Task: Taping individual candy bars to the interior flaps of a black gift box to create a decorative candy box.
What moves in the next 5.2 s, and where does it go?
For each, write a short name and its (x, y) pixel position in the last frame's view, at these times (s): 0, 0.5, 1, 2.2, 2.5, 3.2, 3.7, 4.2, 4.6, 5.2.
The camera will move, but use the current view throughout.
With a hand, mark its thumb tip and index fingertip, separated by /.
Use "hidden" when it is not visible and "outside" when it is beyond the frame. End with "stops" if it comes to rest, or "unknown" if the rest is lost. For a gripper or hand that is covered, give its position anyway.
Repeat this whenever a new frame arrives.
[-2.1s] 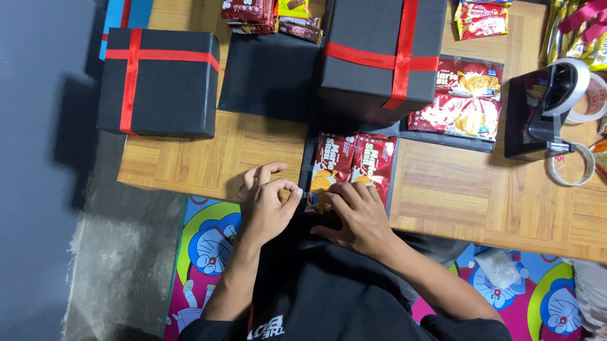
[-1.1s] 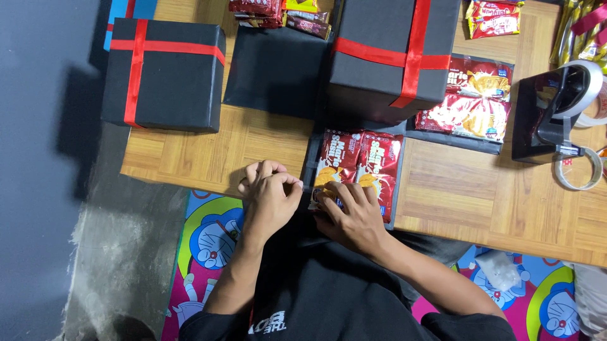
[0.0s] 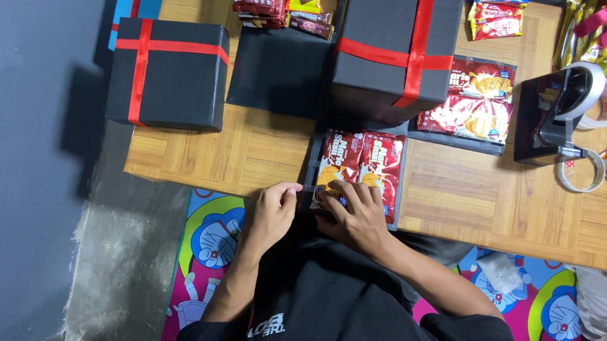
strip of clear tape: hidden hidden hidden hidden hidden (572, 169) (546, 185) (459, 195) (392, 202) (389, 201)
left hand: (291, 191)/(303, 190) (298, 193)/(305, 194) (279, 147)/(284, 145) (281, 140)/(283, 137) (282, 143)/(284, 141) (282, 144)/(283, 141) (279, 143)/(281, 142) (339, 194)/(334, 166) (355, 225)/(373, 191) (357, 219)/(381, 197)
right hand: (314, 209)/(324, 193) (312, 212)/(323, 194) (318, 210)/(324, 195) (586, 147)/(574, 150) (589, 144)/(582, 145) (566, 182)/(573, 175) (549, 184)/(550, 184) (463, 196)/(471, 170) (404, 206)/(405, 184) (397, 203)/(396, 184)

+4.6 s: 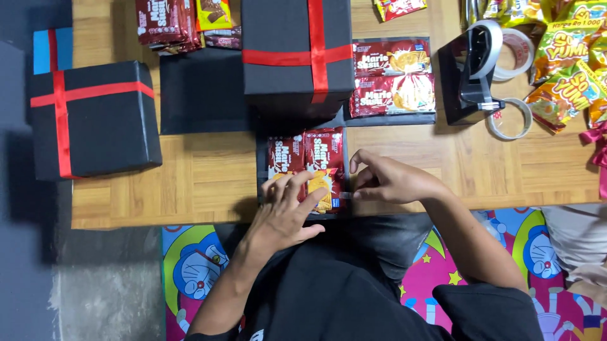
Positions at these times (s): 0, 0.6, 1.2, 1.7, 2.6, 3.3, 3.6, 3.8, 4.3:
left hand: (320, 225)/(325, 190) (322, 218)/(336, 193) (318, 214)/(334, 193) (318, 214)/(328, 195) (321, 212)/(332, 193) (324, 225)/(322, 191) (288, 232)/(266, 191) (283, 226)/(265, 193) (268, 218)/(248, 196)
right hand: (357, 196)/(354, 175) (351, 195)/(346, 177) (350, 193)/(350, 175) (352, 191)/(357, 166) (367, 187)/(370, 171) (367, 205)/(363, 182) (342, 237)/(344, 187) (342, 230)/(341, 191) (356, 215)/(359, 190)

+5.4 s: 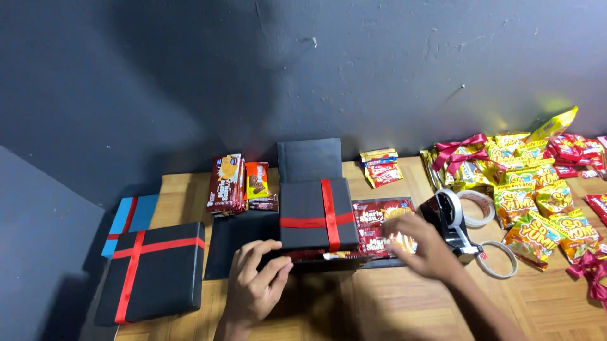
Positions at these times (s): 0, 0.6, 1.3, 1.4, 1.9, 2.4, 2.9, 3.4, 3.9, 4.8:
black fold-out gift box with red ribbon and attached biscuit packs: (319, 225) (316, 210) (320, 206) (319, 204) (322, 207) (322, 196) (324, 201) (319, 197) (316, 198) (327, 197)
left hand: (288, 266)/(287, 261) (286, 236)/(287, 233) (305, 235)/(317, 221) (312, 235)/(336, 207) (349, 245)/(376, 207) (349, 240)/(377, 203) (347, 240)/(362, 203) (345, 232)/(363, 196) (238, 238)/(229, 225) (270, 212)/(268, 190)
right hand: (387, 244)/(383, 240) (380, 194)/(387, 179) (377, 150)/(370, 142) (374, 150)/(364, 141) (354, 123)/(355, 124) (332, 117)/(343, 120) (376, 225)/(332, 151) (372, 241)/(329, 168) (367, 239)/(328, 166) (373, 228)/(333, 170)

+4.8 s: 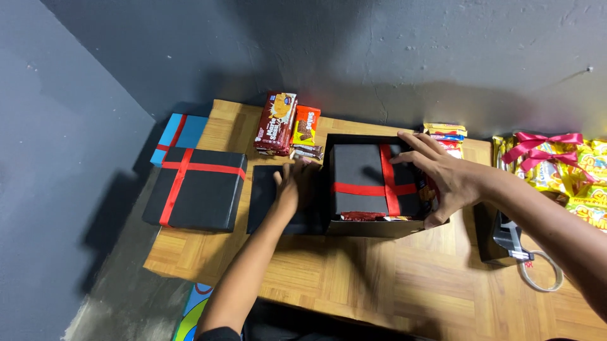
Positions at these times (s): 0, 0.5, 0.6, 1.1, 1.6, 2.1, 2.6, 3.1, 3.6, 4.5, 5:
left hand: (313, 187)/(316, 165) (280, 224)/(266, 206) (275, 223)/(261, 207) (343, 238)/(332, 210) (342, 231)/(326, 207) (341, 229)/(328, 211) (343, 228)/(331, 210) (341, 227)/(330, 210) (335, 224)/(325, 207) (326, 150)/(336, 119) (365, 224)/(365, 146)
right hand: (426, 232)/(395, 160) (430, 226)/(393, 163) (432, 225)/(391, 163) (424, 229)/(393, 156) (427, 128)/(411, 112) (420, 117)/(412, 112) (415, 93)/(405, 99) (426, 123)/(405, 128) (423, 140)/(409, 129) (438, 238)/(428, 159) (450, 245)/(410, 151)

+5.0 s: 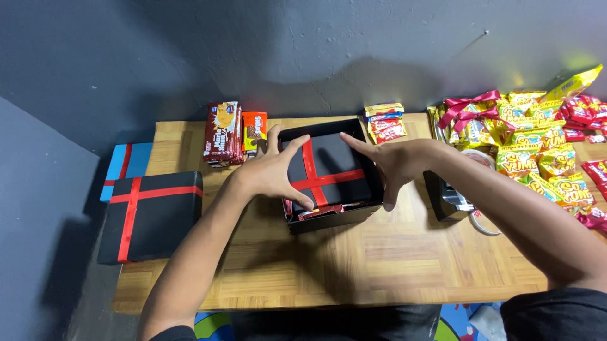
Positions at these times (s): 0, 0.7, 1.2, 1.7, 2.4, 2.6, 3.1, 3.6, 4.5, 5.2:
black fold-out gift box with red ribbon and attached biscuit packs: (329, 174) (330, 174) (328, 176) (319, 171) (320, 171) (321, 173) (320, 174) (320, 178) (324, 189) (322, 188)
left hand: (315, 211)/(304, 138) (316, 222)/(310, 153) (299, 216)/(298, 155) (267, 164)/(260, 138) (268, 144)/(270, 120) (272, 144)/(274, 120) (269, 143)/(272, 120) (266, 152)/(264, 130) (208, 235)/(197, 232) (291, 126)/(287, 122)
right hand: (393, 212)/(345, 135) (342, 151)/(351, 110) (365, 128)/(363, 136) (381, 168)/(380, 179) (374, 199)/(372, 203) (374, 205)/(373, 207) (379, 202)/(375, 209) (377, 211)/(376, 216) (433, 196)/(441, 196) (341, 127)/(344, 126)

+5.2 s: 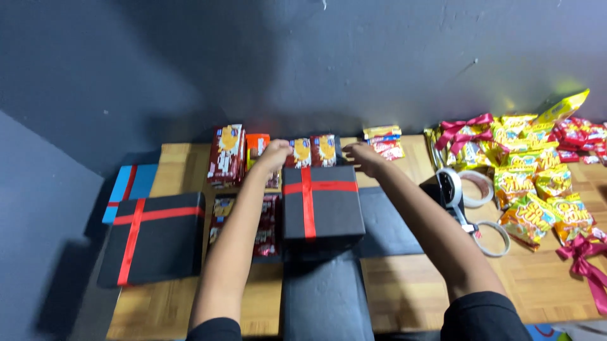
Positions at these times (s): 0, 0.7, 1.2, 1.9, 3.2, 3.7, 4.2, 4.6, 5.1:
black fold-out gift box with red ribbon and attached biscuit packs: (322, 208) (325, 212) (323, 204) (319, 190) stops
red Marie Susu biscuit pack: (225, 153) (225, 153) (225, 153) (225, 153) (227, 150) (266, 173) (336, 282) (336, 280) (331, 291)
left hand: (292, 148)/(288, 144) (298, 174)/(287, 160) (286, 144)/(289, 157) (282, 158)/(275, 142) (236, 160)/(221, 146) (282, 204)/(250, 177) (351, 318)/(323, 280) (361, 310)/(333, 282) (260, 195)/(247, 202)
right hand: (341, 148)/(344, 147) (344, 169)/(344, 146) (344, 163)/(347, 143) (359, 165)/(363, 155) (389, 208)/(392, 203) (386, 211)/(389, 205) (400, 216)/(402, 209) (397, 213)/(400, 208) (389, 212)/(393, 203)

